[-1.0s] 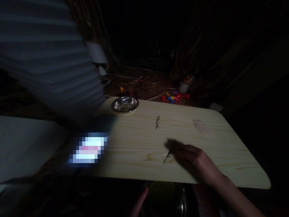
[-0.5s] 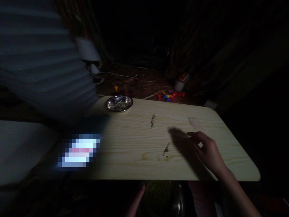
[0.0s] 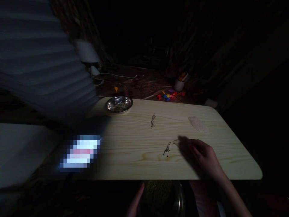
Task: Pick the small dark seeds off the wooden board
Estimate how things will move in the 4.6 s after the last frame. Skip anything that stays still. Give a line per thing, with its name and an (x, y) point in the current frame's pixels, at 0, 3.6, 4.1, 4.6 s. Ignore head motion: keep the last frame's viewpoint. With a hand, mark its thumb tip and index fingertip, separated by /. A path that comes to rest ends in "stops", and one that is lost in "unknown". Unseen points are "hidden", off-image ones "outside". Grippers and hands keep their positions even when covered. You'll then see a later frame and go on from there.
thin wooden stick: (180, 142) (177, 156) (165, 169) (177, 148)
right hand: (190, 146)/(187, 143) (186, 159)/(183, 158) (179, 171)/(175, 172) (186, 153)/(183, 152)

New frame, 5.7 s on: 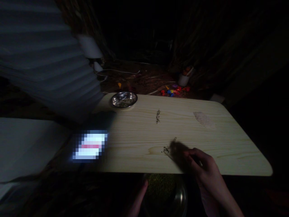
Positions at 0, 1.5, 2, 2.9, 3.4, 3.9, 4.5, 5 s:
thin wooden stick: (176, 149) (179, 151) (179, 151) (176, 150) (172, 153) (165, 165) (172, 146) (172, 149)
bunch of small dark seeds: (168, 149) (167, 149) (167, 149) (166, 151) (166, 153) (163, 155) (164, 150) (160, 152)
left hand: (144, 181)/(143, 176) (145, 182)/(145, 174) (149, 173)/(149, 166) (145, 181)/(144, 174) (142, 181)/(143, 174) (139, 184)/(141, 177) (144, 183)/(141, 176) (142, 184)/(143, 176)
right hand: (186, 156)/(183, 155) (190, 155)/(187, 155) (189, 156)/(186, 156) (185, 153)/(183, 154) (183, 155)/(180, 157) (179, 166)/(174, 166) (181, 150)/(179, 149) (183, 154)/(180, 154)

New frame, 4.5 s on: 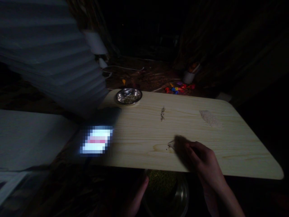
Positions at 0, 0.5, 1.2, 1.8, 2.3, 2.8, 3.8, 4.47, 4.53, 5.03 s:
thin wooden stick: (177, 144) (177, 147) (175, 149) (161, 153) (192, 147) (188, 137) (186, 139) (185, 135) (182, 134) (176, 129)
bunch of small dark seeds: (168, 147) (165, 149) (164, 150) (159, 159) (176, 141) (179, 139) (176, 138) (175, 138) (174, 138) (170, 138)
left hand: (149, 179)/(145, 172) (146, 179)/(147, 172) (144, 180)/(146, 174) (131, 176)/(138, 173) (145, 179)/(146, 173) (150, 180)/(150, 175) stops
right hand: (187, 148)/(184, 147) (189, 152)/(185, 152) (186, 152)/(184, 155) (173, 154)/(168, 155) (209, 151)/(205, 149) (195, 137)/(193, 138) (197, 143)/(193, 142) (192, 138)/(190, 139) (190, 138)/(188, 138) (185, 132)/(183, 133)

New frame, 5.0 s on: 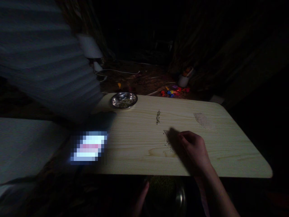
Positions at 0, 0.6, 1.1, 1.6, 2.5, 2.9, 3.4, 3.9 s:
thin wooden stick: (172, 133) (163, 133) (159, 134) (155, 135) (158, 142) (156, 142) (152, 146) (168, 158)
bunch of small dark seeds: (166, 142) hidden hidden (154, 149) (154, 151) (155, 151) (153, 154) (155, 156)
left hand: (146, 187)/(148, 182) (146, 181)/(151, 179) (146, 180)/(151, 179) (146, 181)/(150, 178) (147, 181)/(151, 179) (148, 184)/(151, 182) (147, 184)/(149, 182) unknown
right hand: (180, 136)/(178, 137) (170, 136)/(167, 135) (167, 137)/(164, 136) (165, 139)/(163, 139) (168, 142)/(165, 144) (165, 142)/(162, 144) (161, 146)/(157, 146) (177, 160)/(174, 158)

